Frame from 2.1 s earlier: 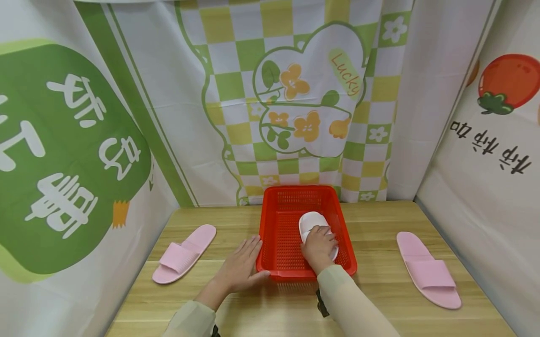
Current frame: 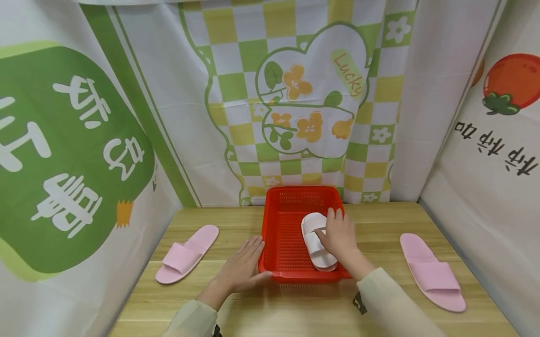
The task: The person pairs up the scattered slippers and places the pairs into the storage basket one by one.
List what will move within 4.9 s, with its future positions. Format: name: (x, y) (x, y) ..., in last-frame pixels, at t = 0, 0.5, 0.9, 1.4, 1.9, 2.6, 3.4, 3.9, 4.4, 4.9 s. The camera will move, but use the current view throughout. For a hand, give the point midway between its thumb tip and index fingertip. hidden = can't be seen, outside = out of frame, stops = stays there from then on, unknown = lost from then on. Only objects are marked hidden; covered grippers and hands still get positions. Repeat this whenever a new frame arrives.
left hand: (261, 254) (261, 255) (260, 255) (260, 255) (260, 255) (247, 247) (210, 240) (192, 243) (182, 248) (181, 249)
right hand: (315, 220) (330, 221) (341, 224) (361, 230) (385, 238) (402, 247) (408, 256) (410, 259) (411, 261) (413, 264)

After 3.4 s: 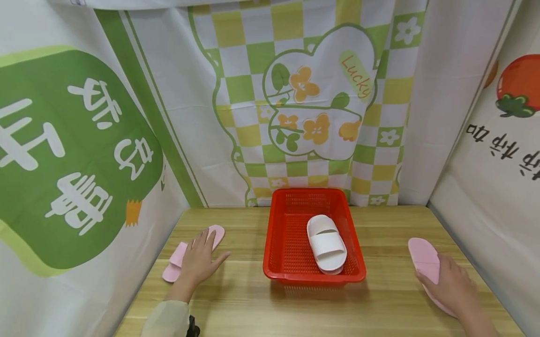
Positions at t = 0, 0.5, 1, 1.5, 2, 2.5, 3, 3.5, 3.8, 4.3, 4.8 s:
pink slide slipper: (193, 253) (193, 253) (193, 253) (193, 253) (194, 252) (194, 252) (194, 254) (195, 253) (197, 251) (200, 248) (203, 243)
pink slide slipper: (440, 277) (440, 277) (440, 277) (439, 276) (440, 276) (440, 276) (440, 277) (439, 277) (439, 276) (437, 271) (435, 262)
left hand: (216, 240) (198, 243) (188, 248) (187, 249) (188, 250) (188, 253) (188, 253) (189, 251) (191, 250) (194, 246) (195, 242)
right hand: (417, 261) (419, 264) (420, 266) (421, 269) (421, 269) (422, 271) (422, 270) (424, 272) (424, 272) (424, 267) (425, 261)

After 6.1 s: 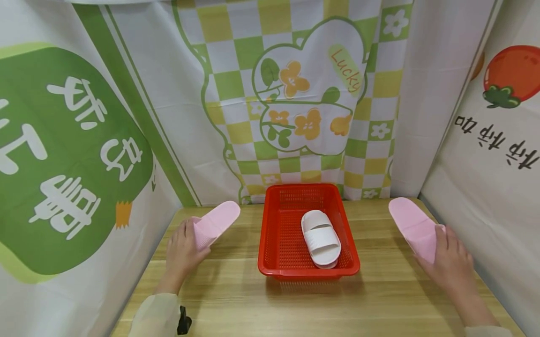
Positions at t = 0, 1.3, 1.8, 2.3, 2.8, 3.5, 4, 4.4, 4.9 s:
pink slide slipper: (206, 231) (221, 226) (227, 225) (232, 224) (237, 223) (246, 223) (252, 223) (257, 224) (262, 226)
pink slide slipper: (423, 238) (410, 230) (404, 229) (399, 227) (392, 226) (385, 227) (379, 226) (375, 225) (370, 224)
left hand: (195, 232) (208, 227) (213, 226) (218, 226) (222, 225) (230, 225) (236, 226) (239, 226) (244, 226)
right hand: (412, 238) (404, 233) (397, 231) (393, 230) (387, 229) (380, 230) (374, 230) (371, 230) (368, 229)

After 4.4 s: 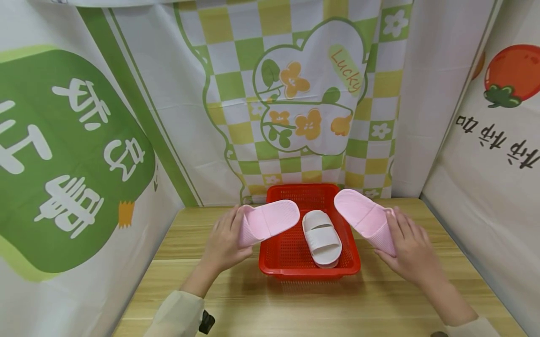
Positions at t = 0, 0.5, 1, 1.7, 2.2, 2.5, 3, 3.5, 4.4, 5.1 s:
pink slide slipper: (258, 224) (262, 225) (268, 226) (274, 230) (276, 231) (276, 232) (276, 233) (278, 235) (282, 237) (284, 240)
pink slide slipper: (375, 225) (370, 223) (366, 222) (359, 221) (351, 223) (345, 226) (338, 232) (334, 238) (329, 241) (329, 245)
left hand: (240, 225) (245, 225) (251, 227) (254, 228) (258, 229) (259, 230) (261, 231) (264, 232) (269, 236) (272, 238)
right hand: (371, 229) (368, 228) (365, 227) (358, 227) (352, 230) (346, 233) (339, 239) (332, 245) (328, 247) (325, 248)

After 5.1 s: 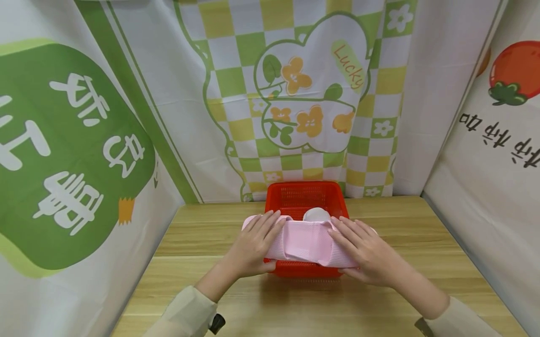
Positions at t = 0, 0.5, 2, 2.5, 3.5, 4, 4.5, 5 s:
pink slide slipper: (285, 239) (288, 241) (293, 244) (295, 245) stops
pink slide slipper: (330, 243) (328, 244) (322, 246) stops
left hand: (273, 237) (277, 239) (282, 243) (284, 244) (287, 245) stops
right hand: (326, 247) (323, 248) (315, 252) (313, 252) (310, 250) stops

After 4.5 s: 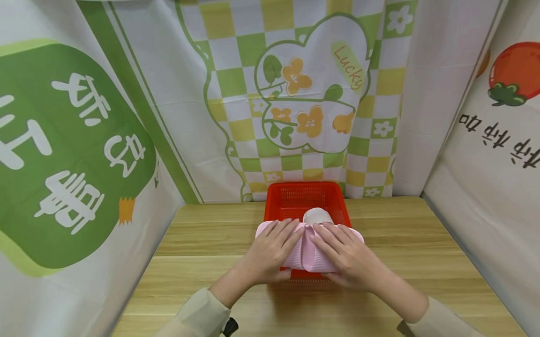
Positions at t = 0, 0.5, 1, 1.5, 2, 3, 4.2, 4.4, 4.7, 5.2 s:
pink slide slipper: (299, 245) (298, 246) (299, 247) (299, 246) (299, 246) (302, 244) (313, 228) (314, 225) (316, 223) (316, 218)
pink slide slipper: (319, 247) (318, 248) (319, 248) (319, 248) (318, 247) (320, 247) (329, 237) (330, 235) (331, 232) (330, 228)
left hand: (290, 245) (290, 245) (290, 247) (290, 246) (289, 246) (288, 246) (277, 246) (274, 247) (271, 250) (266, 251)
right hand: (308, 250) (308, 249) (308, 251) (308, 251) (308, 251) (312, 250) (324, 237) (325, 235) (325, 232) (325, 229)

